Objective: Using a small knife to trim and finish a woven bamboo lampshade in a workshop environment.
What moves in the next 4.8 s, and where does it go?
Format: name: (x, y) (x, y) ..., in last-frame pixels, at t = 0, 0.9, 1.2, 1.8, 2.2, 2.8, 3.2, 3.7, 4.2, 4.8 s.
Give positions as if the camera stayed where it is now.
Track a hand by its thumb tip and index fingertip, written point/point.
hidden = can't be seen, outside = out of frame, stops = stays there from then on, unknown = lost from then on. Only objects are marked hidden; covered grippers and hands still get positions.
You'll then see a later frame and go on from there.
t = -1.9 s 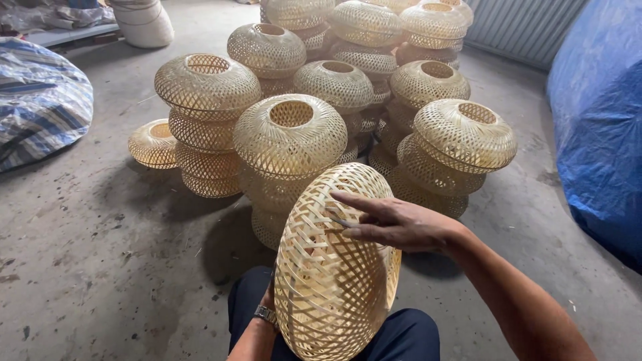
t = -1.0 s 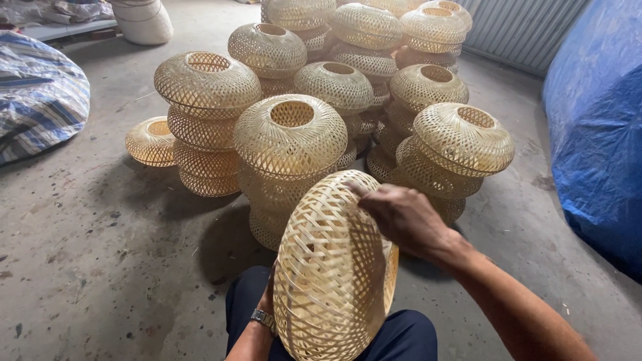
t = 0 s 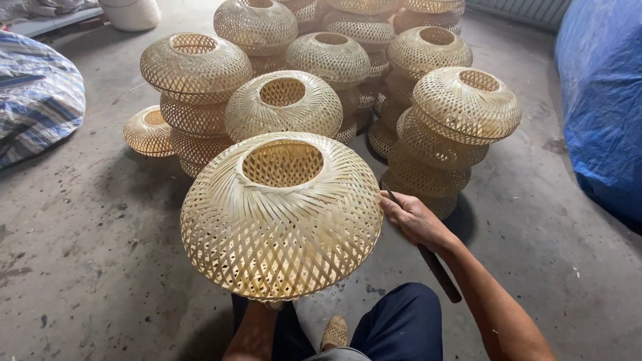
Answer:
woven bamboo lampshade: (282, 216) (274, 231) (277, 235) (301, 244) (304, 246) (313, 241) (339, 231) (471, 255) outside outside
wooden-handled knife: (425, 253) (421, 268) (422, 279) (385, 280) (444, 255) (371, 269) (404, 259) (533, 277) outside outside
left hand: (275, 303)/(305, 297) (272, 314)/(302, 305) (273, 313)/(304, 302) (282, 296)/(310, 286) (281, 297)/(310, 285) (299, 257)/(325, 245) (322, 229)/(345, 221) (360, 224)/(368, 242) (328, 244)/(334, 262) (348, 248)/(350, 257)
right hand: (381, 198)/(371, 196) (394, 212)/(393, 233) (397, 228)/(398, 244) (367, 286)/(368, 248) (375, 221)/(389, 188) (344, 298)/(350, 240) (375, 279)/(383, 224) (485, 280)/(501, 253) outside outside

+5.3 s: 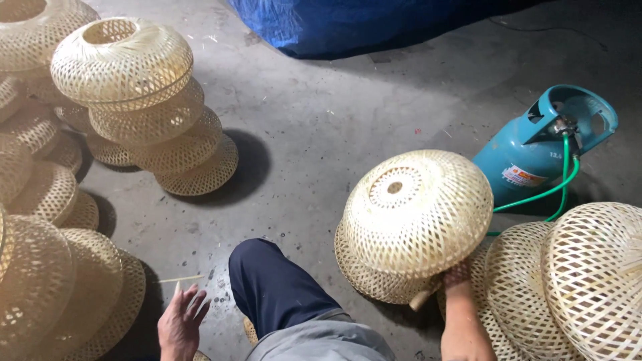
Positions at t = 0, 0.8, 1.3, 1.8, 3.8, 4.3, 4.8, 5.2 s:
woven bamboo lampshade: (418, 213) (437, 240) (443, 233) (431, 220) hidden hidden hidden hidden
woven bamboo lampshade: (122, 63) (122, 63) (122, 63) (122, 63) (103, 129) outside outside outside
wooden-handled knife: (429, 291) hidden hidden (399, 251) (128, 142) (117, 289) outside (131, 315)
left hand: (176, 291)/(189, 287) (179, 309)/(194, 308) (183, 312)/(196, 308) (221, 300)/(222, 289) unknown
right hand: (455, 241)/(442, 242) (485, 222)/(479, 231) (426, 219)/(445, 211) (383, 197)/(381, 196) (109, 131)/(126, 127) (113, 329)/(95, 293) outside (81, 341)/(90, 300)

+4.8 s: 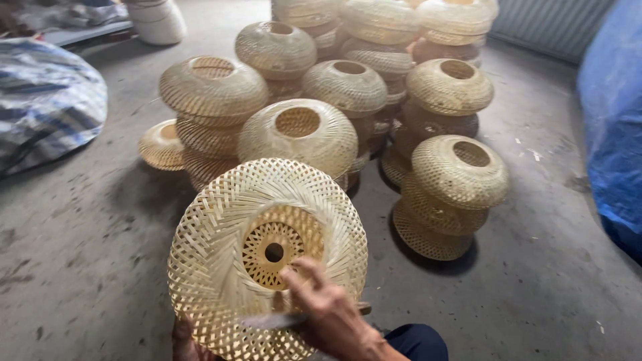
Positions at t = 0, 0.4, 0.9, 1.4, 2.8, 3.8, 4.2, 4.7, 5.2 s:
woven bamboo lampshade: (268, 261) (275, 245) (270, 245) (276, 245) (278, 245) (267, 223) (272, 223) (278, 225) (277, 227)
wooden-handled knife: (301, 317) (372, 267) (368, 271) (363, 264) (387, 271) (344, 252) (348, 251) (354, 250) (415, 269)
right hand: (283, 304)/(295, 274) (351, 251)/(361, 227) (336, 262)/(357, 227) (330, 268)/(355, 232) (383, 272)/(382, 247) (336, 261)/(340, 220) (350, 249)/(348, 223) (352, 261)/(356, 215) (349, 263)/(330, 232)

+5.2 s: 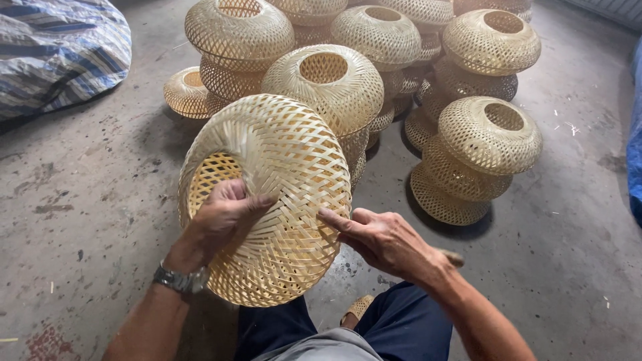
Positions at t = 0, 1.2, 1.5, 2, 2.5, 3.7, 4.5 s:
woven bamboo lampshade: (265, 200) (273, 179) (279, 186) (279, 191) (276, 191) (263, 172) (275, 180)
wooden-handled knife: (406, 244) hidden hidden (353, 212) (349, 220) (411, 247) (366, 221)
left hand: (265, 193)/(277, 191) (269, 184)/(271, 171) (269, 180)/(275, 173) (274, 191)/(279, 179) (277, 191)/(283, 178) (276, 181)/(271, 167) (260, 178)/(263, 166)
right hand: (341, 238)/(321, 207) (425, 169)/(440, 133) (360, 213)/(363, 189) (325, 215)/(335, 199) (321, 218)/(327, 191) (356, 218)/(365, 188) (352, 222)/(363, 176)

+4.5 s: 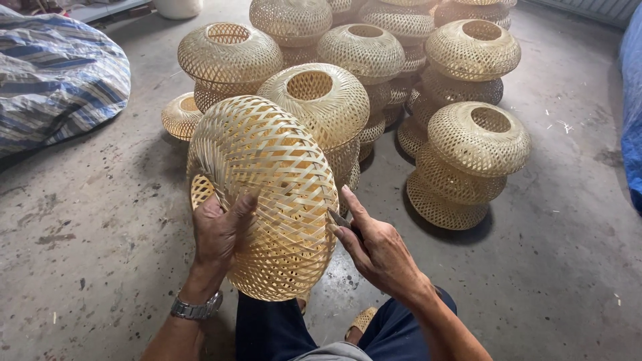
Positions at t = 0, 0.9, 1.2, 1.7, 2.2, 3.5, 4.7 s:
woven bamboo lampshade: (263, 198) (278, 210) (274, 206) (276, 209) (274, 196) (276, 214) (286, 214)
wooden-handled knife: (353, 231) (347, 237) (370, 235) (365, 232) (375, 233) (382, 246) (370, 236)
left hand: (248, 196)/(251, 185) (258, 205)/(266, 199) (252, 200)/(260, 199) (241, 202)/(254, 193) (246, 209)/(254, 199) (267, 202)/(273, 195) (277, 189)/(287, 181)
right hand: (340, 232)/(348, 188) (314, 244)/(323, 219) (333, 240)/(344, 214) (322, 250)/(335, 221) (336, 237)/(342, 211) (352, 206)/(360, 178) (342, 239)/(345, 217)

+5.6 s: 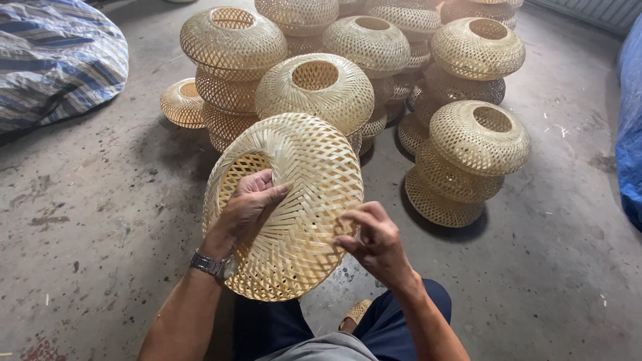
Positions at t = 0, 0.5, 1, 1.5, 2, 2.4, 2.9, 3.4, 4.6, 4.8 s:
woven bamboo lampshade: (283, 207) (291, 179) (284, 187) (275, 190) (278, 197) (274, 196) (267, 197) stops
wooden-handled knife: (363, 236) (374, 259) (372, 260) hidden hidden hidden (394, 255) (396, 254) (390, 254) (386, 262)
left hand: (285, 185)/(294, 174) (292, 195)/(299, 177) (296, 188)/(298, 173) (293, 199)/(294, 187) (293, 208)/(298, 198) (301, 205)/(303, 194) (303, 203)/(304, 187) (298, 203)/(301, 186) (304, 208)/(301, 188) (306, 209)/(301, 190)
right hand: (337, 236)/(343, 213) (345, 231)/(362, 191) (339, 219)/(364, 189) (357, 201)/(376, 180) (337, 201)/(349, 184) (369, 195)/(375, 181) (336, 232)/(346, 193) (341, 228)/(332, 202) (342, 225)/(337, 202) (340, 220)/(337, 199)

